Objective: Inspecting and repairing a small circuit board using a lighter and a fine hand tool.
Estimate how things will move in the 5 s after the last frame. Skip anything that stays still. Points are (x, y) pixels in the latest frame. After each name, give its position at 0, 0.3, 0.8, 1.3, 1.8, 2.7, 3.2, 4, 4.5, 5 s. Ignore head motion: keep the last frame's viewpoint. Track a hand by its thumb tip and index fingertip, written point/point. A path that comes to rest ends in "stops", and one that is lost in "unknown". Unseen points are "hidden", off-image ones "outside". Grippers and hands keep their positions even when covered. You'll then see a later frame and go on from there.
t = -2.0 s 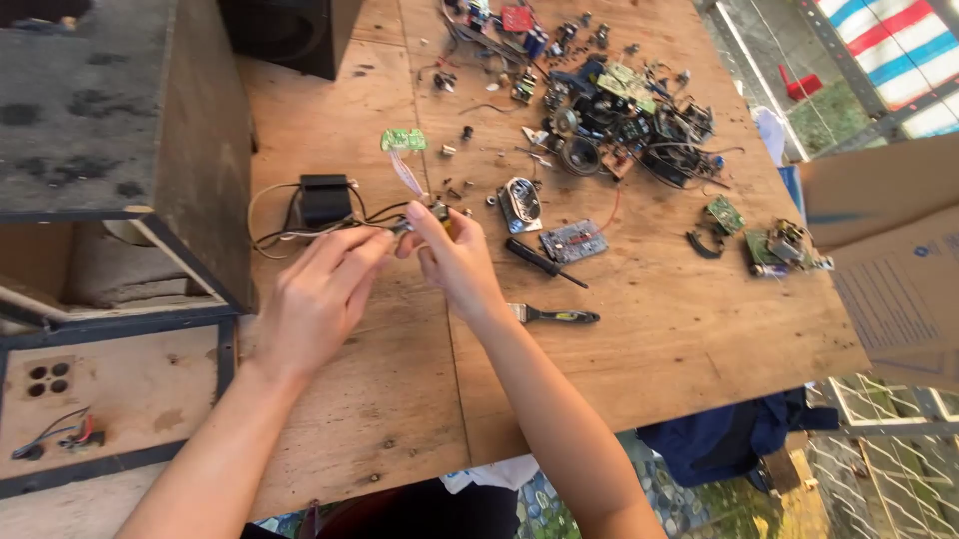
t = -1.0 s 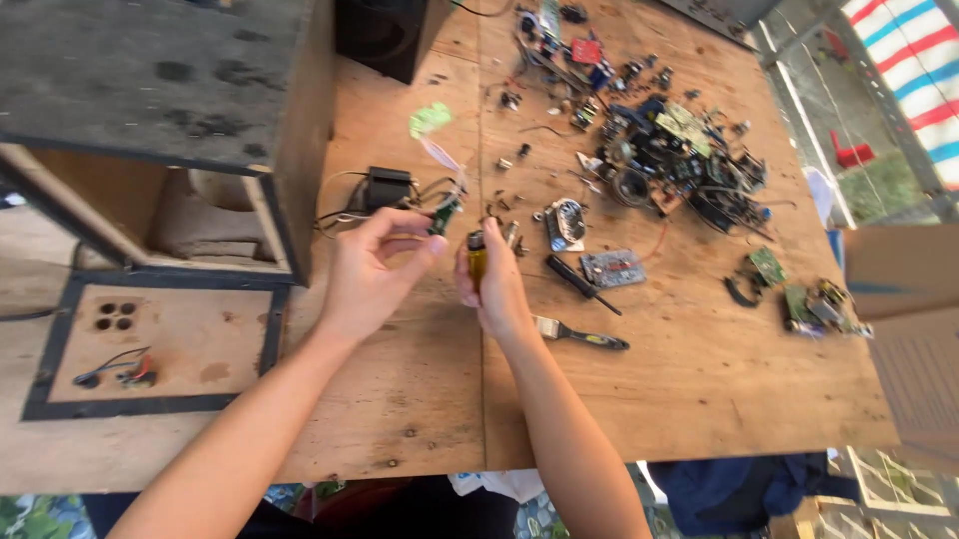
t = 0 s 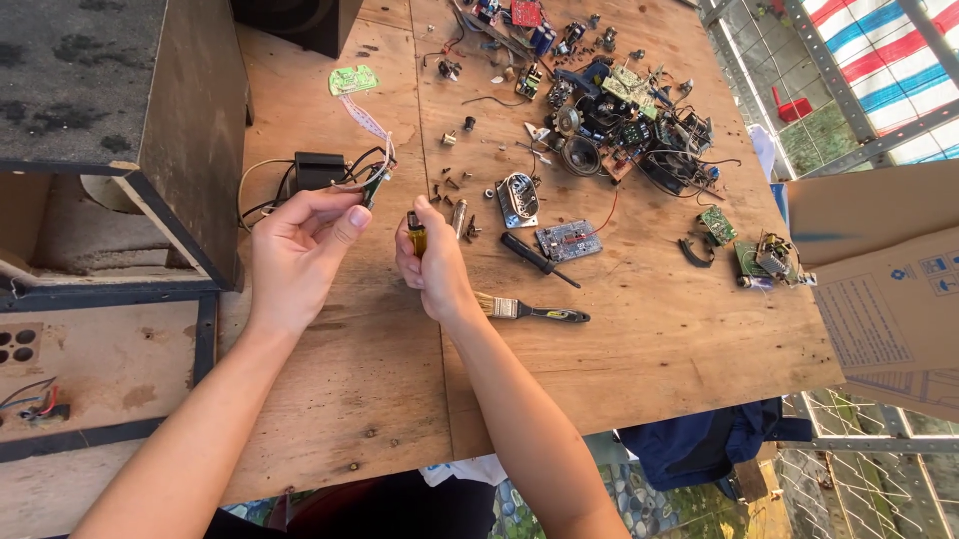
yellow lighter: (417, 234) (418, 236) (416, 235) (413, 233) (407, 229) (406, 225) (403, 224) (401, 223) (408, 225) (525, 218)
small green circuit board with ribbon cable: (376, 183) (376, 184) (374, 183) (377, 188) (383, 194) (382, 196) (382, 197) (384, 197) (382, 195) (379, 207)
left hand: (364, 209)/(357, 196) (367, 210)/(356, 196) (360, 208)/(355, 196) (360, 208)/(359, 199) (366, 215)/(338, 193) (371, 219)/(332, 181) (370, 219)/(331, 179) (371, 223)/(330, 174) (369, 219)/(327, 171) (358, 213)/(355, 186)
right hand: (421, 195)/(406, 248) (426, 206)/(404, 248) (425, 209)/(402, 248) (422, 206)/(399, 246) (415, 203)/(394, 245) (412, 198)/(393, 243) (410, 198)/(390, 244) (409, 198)/(390, 242) (420, 194)/(393, 241) (540, 196)/(524, 196)

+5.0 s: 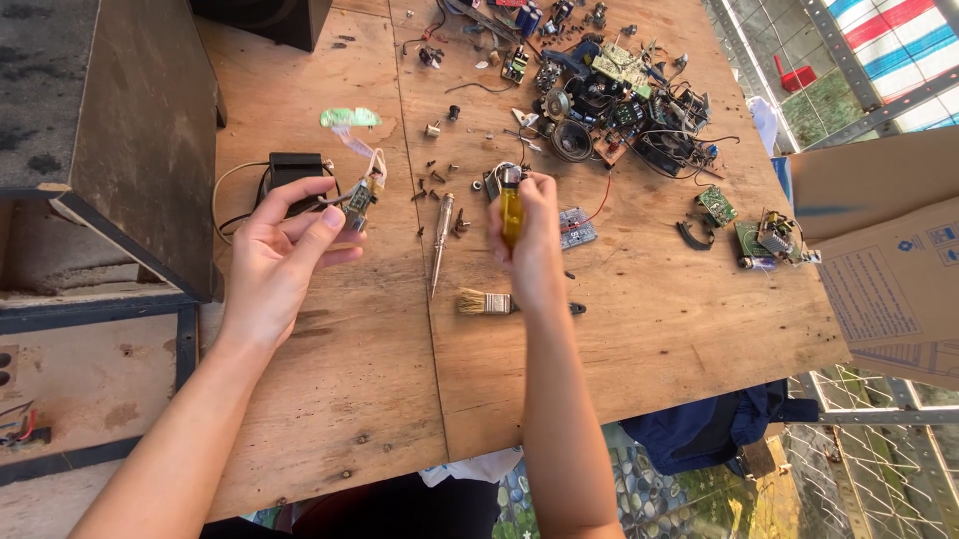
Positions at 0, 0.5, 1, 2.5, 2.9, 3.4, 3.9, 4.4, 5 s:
yellow lighter: (511, 210) (605, 252) (596, 258) stops
small green circuit board with ribbon cable: (358, 205) (405, 244) (402, 254) (386, 252) stops
slim clear-handled tester screwdriver: (439, 240) (439, 240) (439, 240) (387, 219) (393, 204) (379, 225) (404, 211) (384, 223) (383, 227)
left hand: (336, 213)/(332, 184) (350, 236)/(357, 215) (401, 280)/(383, 263) (371, 275)/(390, 242) (371, 273)/(393, 240) (370, 273)/(395, 240) (369, 274)/(391, 244) (368, 271)/(390, 239) (371, 271)/(388, 232)
right hand: (526, 185)/(509, 186) (593, 247)/(594, 240) (474, 220)/(485, 233) (417, 234)/(416, 222) (436, 215)/(429, 201) (417, 240)/(413, 230) (449, 225)/(448, 214) (419, 240)/(420, 233) (416, 242)/(416, 236)

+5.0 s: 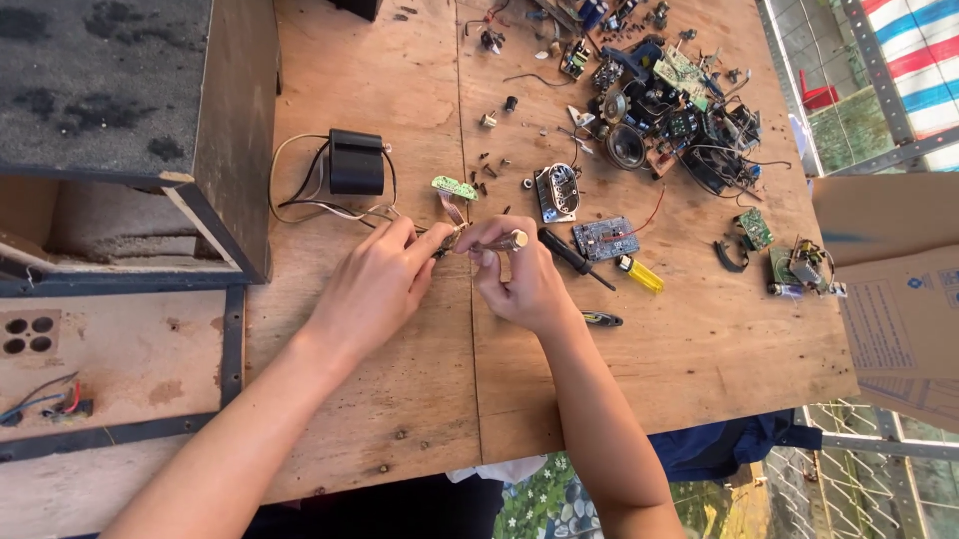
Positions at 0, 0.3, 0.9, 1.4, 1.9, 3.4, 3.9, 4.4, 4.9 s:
slim clear-handled tester screwdriver: (491, 244) (511, 244) (548, 225) (566, 227) (509, 242) (500, 241) (465, 282) (506, 212) (458, 282)
left hand: (425, 266)/(447, 229) (426, 266)/(443, 229) (426, 267)/(443, 233) (427, 267)/(444, 233) (426, 267)/(445, 231) (427, 267)/(449, 229) (430, 277)/(447, 245) (425, 273)/(450, 234) (427, 286)/(444, 252)
right hand: (484, 246)/(485, 240) (501, 245)/(505, 239) (561, 222)/(565, 211) (588, 213)/(594, 205) (485, 235)/(507, 238) (483, 229)/(497, 240) (437, 268)/(450, 269) (498, 204)/(501, 212) (429, 270)/(440, 265)

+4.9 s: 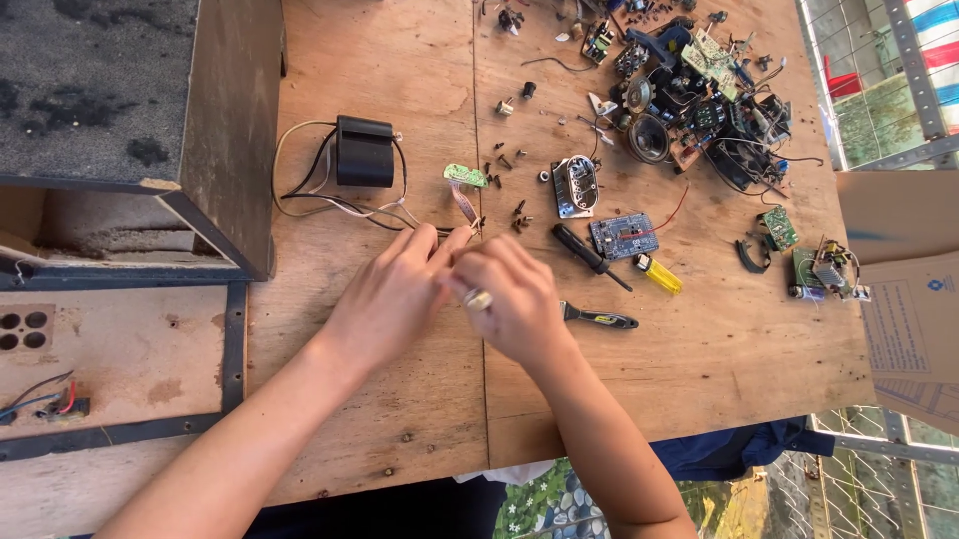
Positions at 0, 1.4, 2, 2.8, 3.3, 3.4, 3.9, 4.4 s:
slim clear-handled tester screwdriver: (470, 292) (523, 239) (513, 243) (531, 249) (515, 260) (516, 253) (532, 217) (527, 244)
left hand: (437, 288)/(455, 253) (437, 275)/(468, 236) (435, 277)/(471, 236) (436, 271)/(474, 235) (433, 270)/(474, 228) (433, 273)/(474, 229) (437, 275)/(471, 236) (433, 274)/(475, 228)
right hand: (441, 276)/(451, 270) (500, 222)/(508, 244) (479, 235)/(493, 247) (505, 246)/(508, 248) (481, 260)/(492, 257) (490, 253)/(498, 253) (517, 215)/(517, 221) (507, 241)/(512, 245)

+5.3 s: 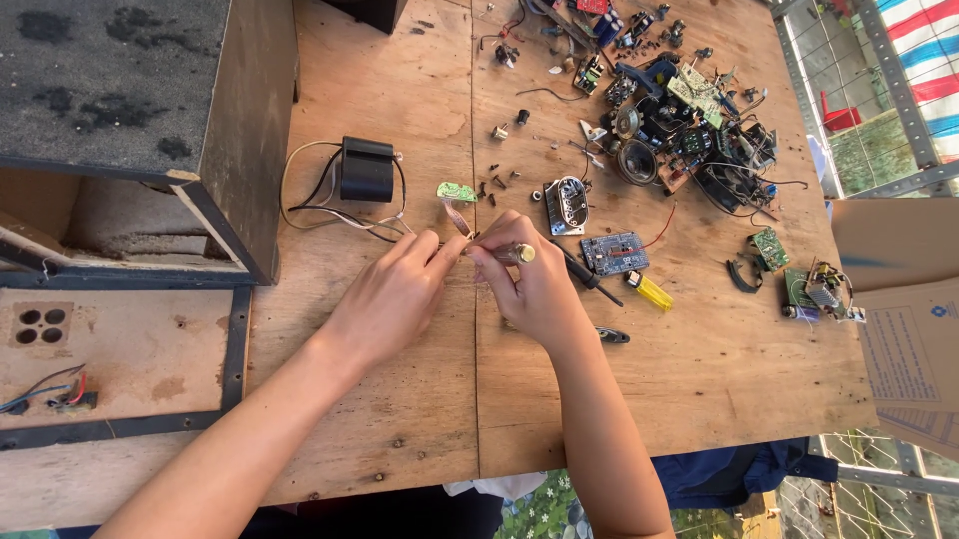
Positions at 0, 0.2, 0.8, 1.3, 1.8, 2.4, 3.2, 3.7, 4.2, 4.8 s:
slim clear-handled tester screwdriver: (502, 252) (517, 234) (520, 247) (509, 248) (515, 250) (511, 229) (518, 223) (502, 236) (489, 202) (493, 199)
left hand: (429, 281)/(466, 236) (431, 282)/(466, 239) (431, 279)/(467, 240) (433, 283)/(466, 237) (429, 281)/(462, 241) (430, 284)/(459, 253) (430, 282)/(457, 246) (428, 282)/(458, 240) (427, 283)/(454, 242) (429, 285)/(454, 252)
right hand: (473, 249)/(485, 250) (498, 232)/(503, 236) (502, 242)/(506, 247) (492, 239)/(500, 193) (544, 220)/(510, 275) (545, 190)/(519, 246) (555, 181)/(521, 236) (532, 198)/(494, 253) (528, 152)/(497, 213) (522, 138)/(500, 202)

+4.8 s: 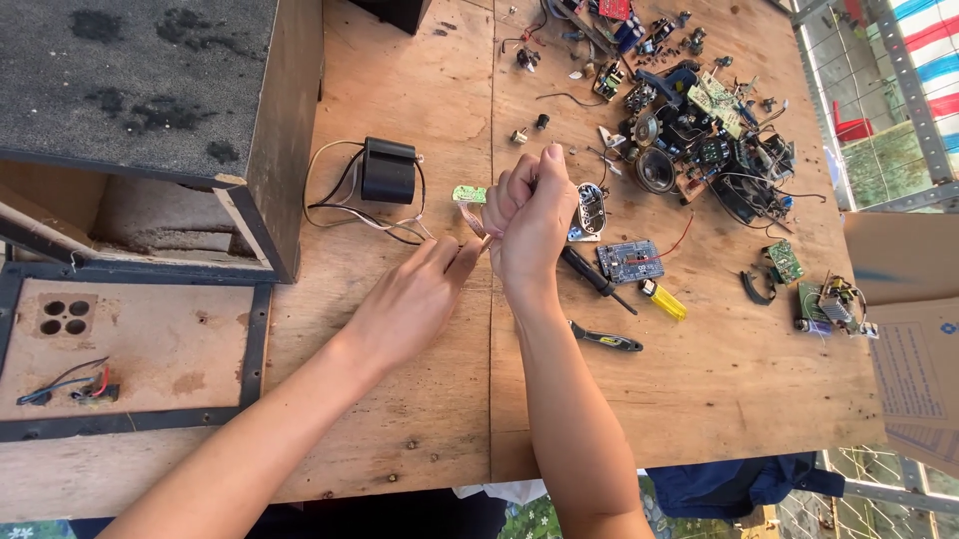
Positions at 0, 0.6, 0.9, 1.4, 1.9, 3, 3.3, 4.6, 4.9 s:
small green circuit board with ribbon cable: (479, 247) (468, 254) (462, 258) (471, 257) stops
slim clear-handled tester screwdriver: (520, 205) (512, 231) (524, 237) (538, 238) (543, 245) (539, 247) (542, 244) (531, 224) (540, 233)
left hand: (448, 288)/(474, 255) (450, 286)/(463, 268) (468, 281)/(461, 235) (466, 277)/(456, 274) (464, 277)/(453, 288) (465, 278)/(451, 289) (463, 277)/(450, 287) (467, 278)/(463, 286) (461, 278)/(454, 283)
right hand: (553, 145)/(526, 208) (548, 193)/(506, 249) (562, 195)/(524, 252) (574, 199)/(538, 253) (583, 209)/(542, 268) (577, 212)/(539, 265) (586, 212)/(539, 262) (580, 175)/(543, 225) (585, 190)/(542, 244)

